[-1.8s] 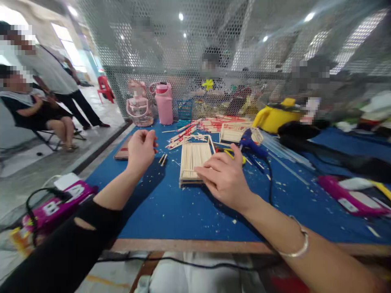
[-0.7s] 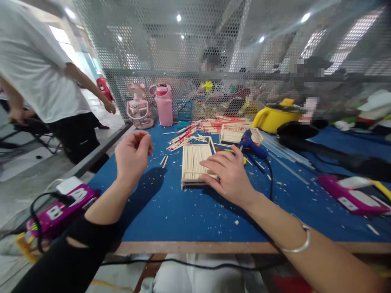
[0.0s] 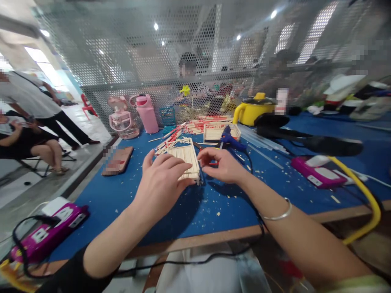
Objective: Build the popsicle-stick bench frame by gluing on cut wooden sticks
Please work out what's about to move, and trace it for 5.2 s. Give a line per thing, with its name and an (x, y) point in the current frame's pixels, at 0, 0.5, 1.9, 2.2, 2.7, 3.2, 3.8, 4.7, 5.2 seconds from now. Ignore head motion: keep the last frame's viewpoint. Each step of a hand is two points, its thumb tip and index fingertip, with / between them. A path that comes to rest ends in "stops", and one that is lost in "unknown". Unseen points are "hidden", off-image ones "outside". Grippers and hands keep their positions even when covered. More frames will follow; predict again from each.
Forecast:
left hand: (191, 177)/(192, 169) (193, 171)/(193, 173) (193, 171)/(193, 171) (176, 173)/(166, 155) (167, 174)/(167, 172) (168, 174)/(168, 172) (169, 175)/(168, 174) stops
right hand: (206, 167)/(198, 161) (203, 173)/(198, 171) (199, 172)/(199, 172) stops

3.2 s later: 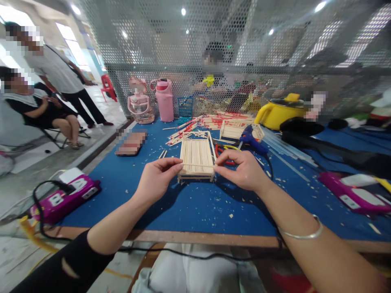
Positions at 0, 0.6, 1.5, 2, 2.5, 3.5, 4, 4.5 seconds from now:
right hand: (216, 167)/(218, 168) (216, 167)/(218, 169) (218, 169)/(216, 167) (218, 166)/(216, 167) (221, 170)/(215, 170) (230, 154)/(237, 166) (227, 144)/(229, 150) (229, 144)/(229, 148)

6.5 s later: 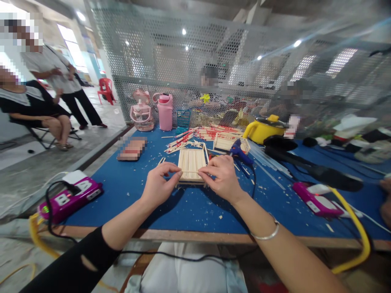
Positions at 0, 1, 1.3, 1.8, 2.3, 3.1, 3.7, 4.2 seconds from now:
wooden stick bench frame: (192, 164) (193, 164) (194, 164) (194, 166) (194, 166) (194, 165) (189, 172) (189, 172)
left hand: (181, 171)/(180, 173) (179, 175)/(177, 161) (182, 174)/(180, 166) (167, 167)/(166, 168) (158, 165)/(165, 160) (184, 161)/(179, 160) (189, 193)/(187, 192) (182, 133)/(178, 130)
right hand: (199, 171)/(199, 173) (200, 171)/(200, 173) (206, 171)/(203, 156) (224, 154)/(227, 159) (219, 166)/(217, 166) (209, 179)/(209, 174) (210, 169)/(208, 162) (213, 165)/(211, 160)

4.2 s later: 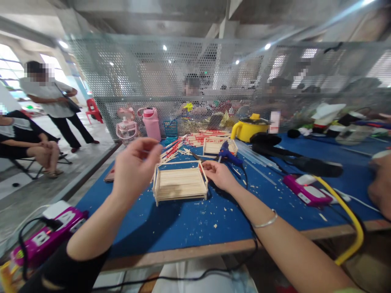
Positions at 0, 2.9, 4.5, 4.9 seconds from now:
blue hot glue gun: (228, 154) (231, 159) (256, 187) (242, 199)
left hand: (161, 146)/(158, 143) (162, 176)/(157, 172) (161, 173)/(160, 169) (155, 173)/(156, 169)
right hand: (202, 171)/(199, 166) (235, 170)/(231, 169) (259, 201)/(248, 186) (246, 215)/(237, 194)

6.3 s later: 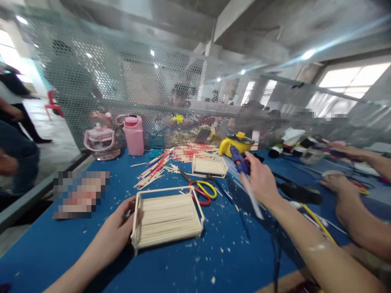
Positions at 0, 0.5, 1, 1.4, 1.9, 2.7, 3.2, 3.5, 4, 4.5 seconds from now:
wooden stick bench frame: (167, 218) (169, 218) (167, 217) (164, 218) (164, 218) (169, 227) (166, 226) stops
blue hot glue gun: (239, 161) (210, 161) (211, 164) stops
left hand: (143, 208)/(142, 196) (146, 208)/(145, 196) (145, 209)/(144, 198) (145, 209)/(143, 198) (146, 211)/(143, 198) (130, 223)/(133, 205) (196, 241)/(199, 224) (197, 243)/(201, 222) (197, 244)/(202, 223) (204, 228)/(198, 222)
right hand: (239, 171)/(244, 153) (216, 166)/(210, 156) (207, 178)/(204, 172) (200, 207)/(193, 201) (203, 200)/(205, 199) (213, 215)/(208, 205) (212, 228)/(201, 212) (211, 228)/(199, 213) (211, 231)/(200, 215) (188, 203)/(194, 213)

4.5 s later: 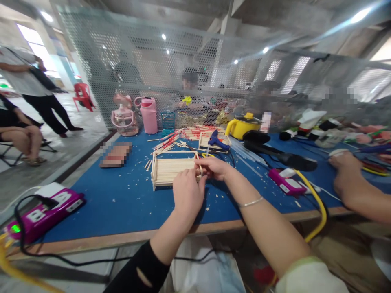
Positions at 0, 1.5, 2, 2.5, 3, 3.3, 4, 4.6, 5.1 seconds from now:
left hand: (204, 176)/(200, 173) (202, 175)/(202, 176) (138, 131)/(139, 130) (154, 147)/(157, 149) (158, 150)/(160, 153) (158, 150)/(161, 154) (157, 148)/(162, 156) stops
right hand: (193, 159)/(197, 168) (196, 161)/(199, 168) (196, 160)/(199, 168) (197, 160)/(200, 167) (196, 161)/(200, 168) (196, 161)/(200, 168) (198, 156)/(201, 168) (199, 153)/(202, 165) (199, 153)/(200, 165)

